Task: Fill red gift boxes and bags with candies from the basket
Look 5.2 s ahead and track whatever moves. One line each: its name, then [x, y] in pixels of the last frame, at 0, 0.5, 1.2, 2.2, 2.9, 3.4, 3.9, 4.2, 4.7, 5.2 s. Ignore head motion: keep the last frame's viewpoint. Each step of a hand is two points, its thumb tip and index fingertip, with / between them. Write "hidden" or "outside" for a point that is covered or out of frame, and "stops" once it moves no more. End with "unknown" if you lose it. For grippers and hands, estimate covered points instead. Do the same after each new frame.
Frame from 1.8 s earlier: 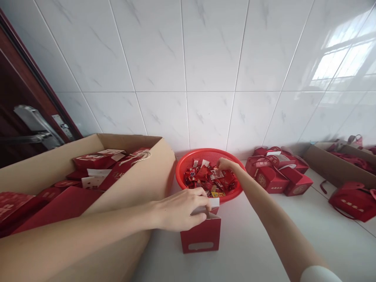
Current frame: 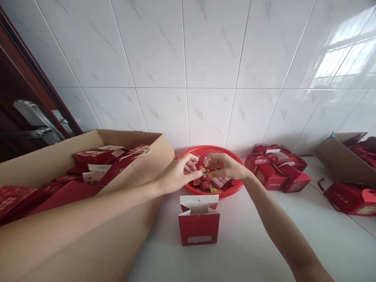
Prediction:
white candy packet with red characters: [221, 182] [221, 182] [221, 182] [221, 182] [212, 169] [206, 167] [205, 169] [205, 170] [204, 172] [200, 181]
bunch of red and gold wrapped candies: [201, 170] [202, 168] [202, 167] [197, 166] [192, 166] [189, 166] [189, 166] [191, 169] [192, 163] [193, 168]
left hand: [204, 173]/[199, 163] [204, 165]/[202, 168] [206, 174]/[205, 163] [205, 171]/[202, 164] [197, 163]/[200, 164] [203, 165]/[201, 171] [207, 166]/[204, 172] [201, 161]/[205, 168] [200, 166]/[204, 157] [195, 174]/[201, 163]
right hand: [209, 178]/[207, 169] [207, 174]/[205, 169] [208, 175]/[210, 178] [213, 167]/[213, 167] [213, 173]/[215, 171] [209, 173]/[206, 170] [209, 174]/[206, 171] [210, 173]/[205, 168] [215, 164]/[214, 170] [223, 183]/[219, 172]

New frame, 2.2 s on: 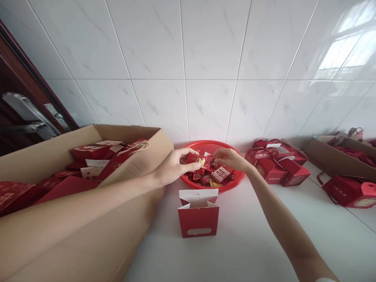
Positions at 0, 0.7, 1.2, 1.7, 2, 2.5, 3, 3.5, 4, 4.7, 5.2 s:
white candy packet with red characters: [221, 174] [211, 164] [206, 161] [204, 163] [205, 164] [203, 166] [200, 175] stops
bunch of red and gold wrapped candies: [197, 161] [191, 161] [188, 160] [188, 161] [190, 163] [191, 158] [193, 163] stops
left hand: [204, 166]/[202, 159] [196, 158]/[199, 158] [202, 160]/[200, 166] [206, 161]/[204, 167] [201, 156]/[205, 163] [200, 161]/[203, 152] [195, 168]/[201, 158] stops
right hand: [213, 162]/[213, 161] [213, 168]/[214, 166] [209, 168]/[206, 165] [209, 169]/[205, 166] [210, 167]/[205, 162] [215, 158]/[213, 164] [222, 177]/[218, 167] [209, 162]/[207, 158] [219, 171]/[220, 170] [220, 162]/[214, 162] [216, 164]/[219, 165]

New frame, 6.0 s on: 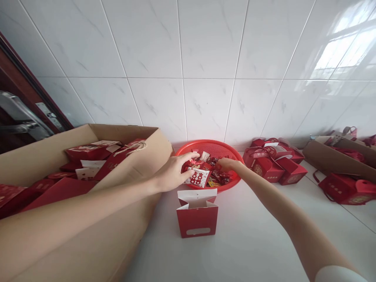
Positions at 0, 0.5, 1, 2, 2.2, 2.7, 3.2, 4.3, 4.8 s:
white candy packet with red characters: [198, 178] [198, 178] [198, 177] [205, 174] [199, 167] [192, 161] [202, 169] [230, 173] [219, 178]
bunch of red and gold wrapped candies: [191, 164] [191, 164] [191, 164] [194, 158] [190, 152] [182, 148] [189, 156] hidden hidden
small handful of red wrapped candies: hidden hidden hidden [222, 159] [223, 162] [207, 192] hidden hidden hidden
left hand: [194, 170]/[200, 156] [193, 169]/[199, 156] [194, 169]/[201, 156] [202, 165]/[203, 153] [198, 159]/[198, 149] [188, 154]/[188, 145] [197, 162]/[197, 151] [197, 194]/[206, 198] [190, 199]/[195, 196]
right hand: [215, 169]/[215, 167] [216, 162]/[218, 159] [215, 162]/[216, 159] [217, 166]/[212, 157] [224, 160]/[219, 155] [202, 194]/[198, 191] [213, 167]/[221, 159] [236, 166]/[237, 160] [225, 176]/[230, 171]

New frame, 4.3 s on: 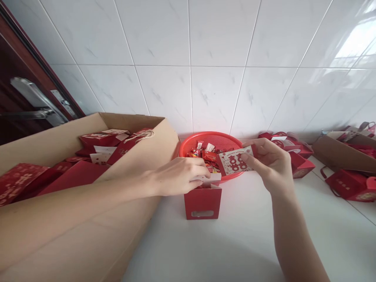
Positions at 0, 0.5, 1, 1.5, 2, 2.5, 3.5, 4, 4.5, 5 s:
red gift bag with window: [203, 201] [202, 199] [199, 191] [198, 192] [200, 194] [197, 196] [196, 198] [195, 197] [195, 196] [197, 193]
white candy packet with red characters: [236, 161] [224, 166] [201, 166] [200, 170] [201, 176] hidden hidden hidden [195, 207] [195, 207]
left hand: [202, 180]/[210, 184] [195, 185]/[200, 183] [193, 177]/[196, 173] [184, 170]/[194, 174] [184, 170]/[203, 172] [186, 170]/[195, 176] [192, 169]/[204, 173] [195, 169]/[200, 173] [196, 170]/[198, 176] [197, 184]/[208, 162]
right hand: [242, 155]/[244, 149] [231, 164]/[236, 160] [211, 167]/[218, 165] [210, 171]/[205, 170] [212, 176]/[201, 180] [207, 181]/[208, 186] unknown

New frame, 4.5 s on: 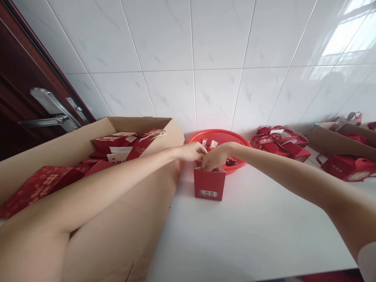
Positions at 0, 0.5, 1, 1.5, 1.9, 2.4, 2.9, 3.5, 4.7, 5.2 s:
red gift bag with window: [209, 183] [210, 181] [213, 170] [209, 144] [209, 143] [211, 139] [215, 142] [218, 154] [220, 184] [221, 185]
white candy packet with red characters: [209, 193] [209, 193] [214, 183] [211, 155] [211, 155] [214, 149] [217, 155] [219, 167] [222, 195] [222, 195]
left hand: [207, 161]/[209, 167] [210, 172]/[216, 154] [210, 144]/[209, 147] [199, 119]/[196, 117] [204, 122]/[203, 121] [203, 117]/[201, 120] [205, 116]/[204, 113] [215, 129]/[215, 129] [211, 170]/[214, 173] [211, 167]/[213, 170]
right hand: [201, 165]/[201, 164] [220, 170]/[217, 152] [230, 148]/[228, 152] [223, 150]/[215, 144] [221, 151]/[219, 142] [234, 143]/[226, 134] [236, 143]/[228, 133] [235, 144]/[231, 132] [217, 170]/[215, 181] [220, 173]/[226, 177]

